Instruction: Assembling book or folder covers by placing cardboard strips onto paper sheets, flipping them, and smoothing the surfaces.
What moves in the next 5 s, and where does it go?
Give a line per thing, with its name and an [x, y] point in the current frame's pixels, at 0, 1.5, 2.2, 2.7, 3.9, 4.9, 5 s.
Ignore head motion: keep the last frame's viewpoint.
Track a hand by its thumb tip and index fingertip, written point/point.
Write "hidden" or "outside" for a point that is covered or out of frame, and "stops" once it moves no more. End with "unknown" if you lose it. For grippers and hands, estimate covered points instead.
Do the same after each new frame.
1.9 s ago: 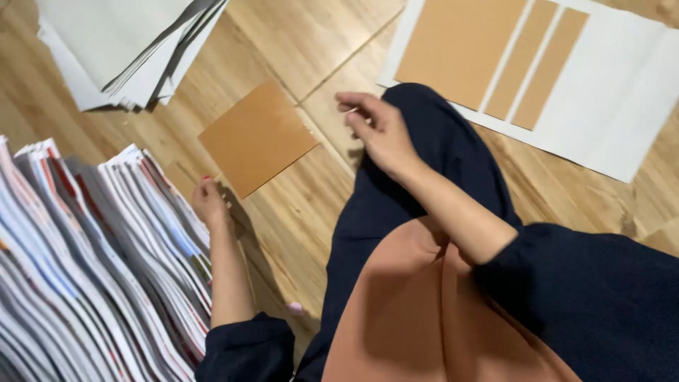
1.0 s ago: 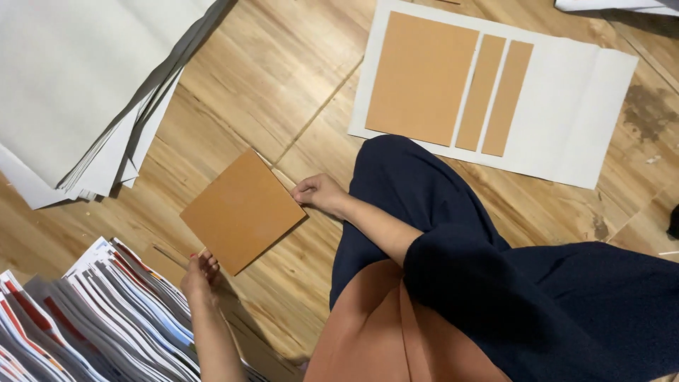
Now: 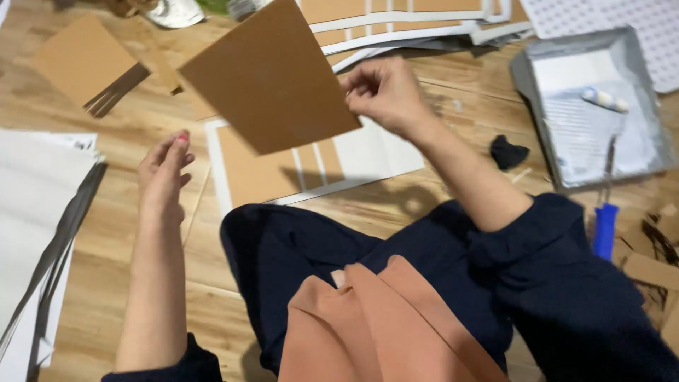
large brown cardboard panel: [272, 76] [377, 118] [366, 118] [364, 116] stops
left hand: [183, 139]/[183, 134] [348, 152]/[342, 156] [344, 152]/[340, 157] [343, 153]/[339, 158] [350, 172]/[338, 143] stops
right hand: [353, 102]/[340, 93] [424, 137]/[426, 134] [407, 143]/[408, 141] [407, 141]/[409, 139] stops

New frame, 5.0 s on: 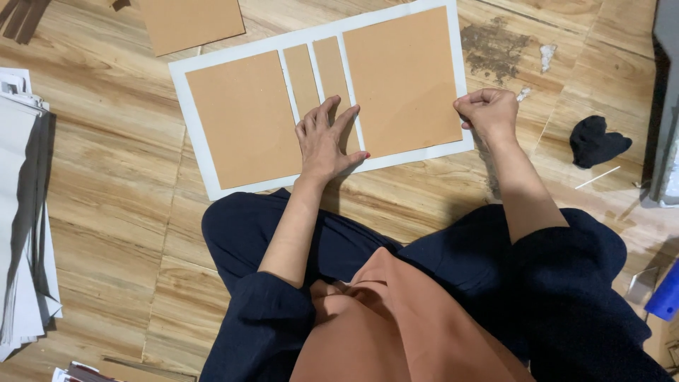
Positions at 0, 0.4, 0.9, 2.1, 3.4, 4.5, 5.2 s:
left hand: [370, 156]/[357, 111] [371, 159]/[358, 109] [362, 127]/[354, 94] [354, 108]/[350, 75] [359, 114]/[353, 81] stops
right hand: [457, 104]/[461, 101] [459, 103]/[460, 100] [459, 103]/[461, 101] [455, 103]/[460, 107] [455, 104]/[462, 106] [456, 86]/[458, 60] [458, 87]/[459, 58]

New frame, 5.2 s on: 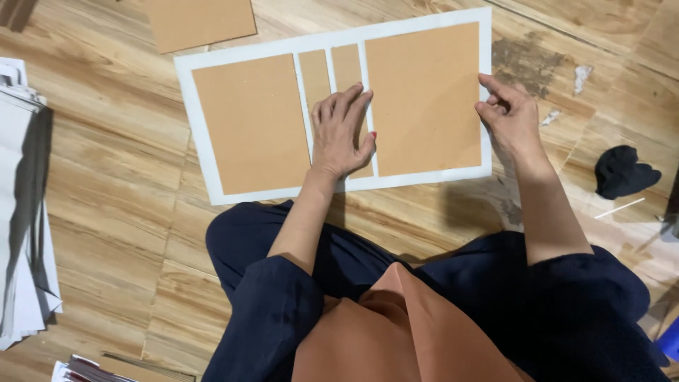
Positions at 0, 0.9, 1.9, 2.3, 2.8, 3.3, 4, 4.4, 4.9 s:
left hand: [375, 133]/[369, 94] [376, 135]/[371, 99] [380, 130]/[370, 67] [382, 131]/[374, 66] [353, 141]/[331, 91] [344, 181]/[322, 117] [336, 189]/[297, 116] [328, 199]/[294, 127] [315, 171]/[312, 167]
right hand: [481, 105]/[485, 75] [481, 109]/[483, 79] [434, 149]/[451, 93] [436, 148]/[449, 89] [436, 153]/[445, 94] [431, 157]/[435, 103] [368, 186]/[379, 153] [370, 190]/[389, 151] [425, 179]/[454, 154]

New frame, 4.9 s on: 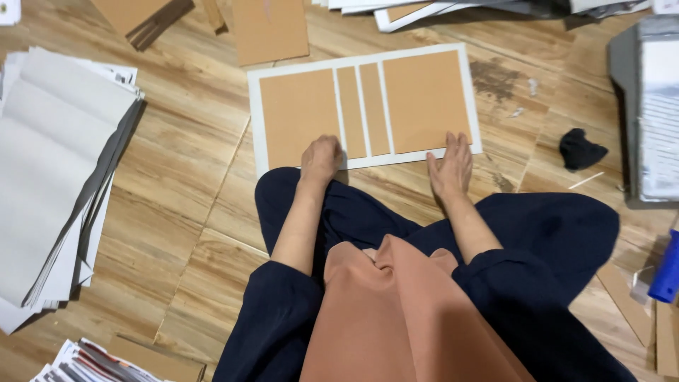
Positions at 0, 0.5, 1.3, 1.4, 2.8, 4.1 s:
left hand: [340, 155]/[337, 153] [343, 177]/[338, 172] [374, 159]/[372, 157] [371, 154]/[373, 148] [398, 107]/[397, 82] [370, 107]/[358, 80]
right hand: [428, 156]/[449, 135] [422, 182]/[436, 158] [419, 186]/[425, 180] [425, 180]/[430, 176] [447, 121]/[469, 85] [382, 102]/[390, 76]

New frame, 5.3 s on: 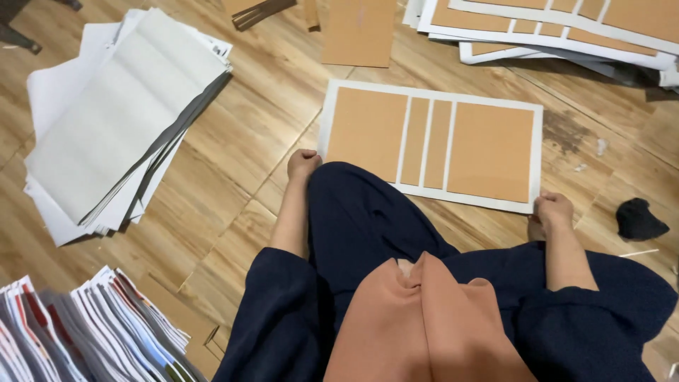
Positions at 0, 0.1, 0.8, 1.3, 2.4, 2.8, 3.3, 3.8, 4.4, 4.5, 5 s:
large brown cardboard panel: [491, 152] [493, 151] [485, 157] [499, 135] hidden hidden hidden hidden hidden hidden hidden
black and white cover sheet with glued boards: [430, 143] [430, 143] [425, 145] [438, 135] [470, 143] stops
small black cloth: [639, 221] [639, 221] [639, 221] [639, 221] [639, 221] [610, 210] [494, 172] [493, 98] [492, 112] [501, 105] [497, 111]
left hand: [317, 159]/[314, 154] [323, 160]/[311, 154] [361, 155]/[334, 114] [494, 167]/[516, 146] [381, 159]/[370, 163] [406, 158]/[363, 155] [443, 185]/[466, 147] [444, 162]/[464, 146] [440, 165]/[462, 141] [442, 160]/[461, 141] [436, 171]/[462, 139]
right hand: [539, 202]/[537, 197] [539, 209]/[540, 197] [509, 201]/[522, 195] [574, 184]/[533, 178] [590, 223]/[564, 225] [648, 210]/[668, 202] [498, 181]/[493, 179] [509, 101]/[501, 99] [509, 120]/[501, 118] [517, 113]/[506, 107] [513, 125]/[504, 117]

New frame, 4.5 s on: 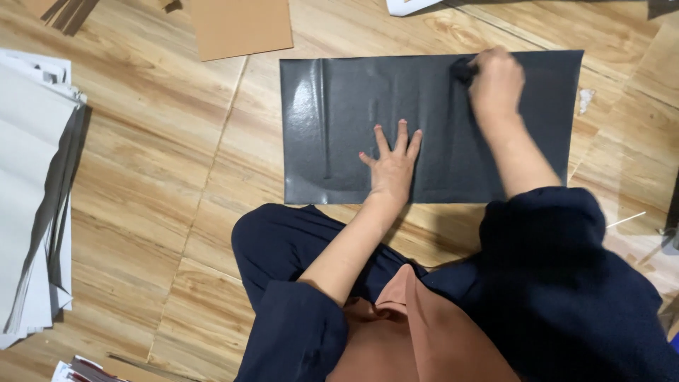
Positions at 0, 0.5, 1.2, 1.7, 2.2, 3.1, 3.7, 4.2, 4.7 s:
small black cloth: [464, 71] [460, 77] [549, 170] [535, 105] [505, 192] [390, 181] [364, 134] [356, 118] [310, 185]
left hand: [399, 162]/[418, 132] [394, 176]/[418, 132] [409, 195]/[418, 132] [405, 197]/[419, 139] [402, 196]/[417, 137] [356, 188]/[362, 134] [360, 192]/[353, 133] [309, 193]/[312, 131] [310, 191]/[300, 127]
right hand: [486, 74]/[471, 68] [483, 89]/[471, 79] [557, 175]/[541, 169] [547, 100]/[544, 92] [513, 184]/[502, 185] [406, 179]/[399, 173] [383, 136]/[379, 140] [380, 115]/[373, 118] [329, 184]/[326, 183]

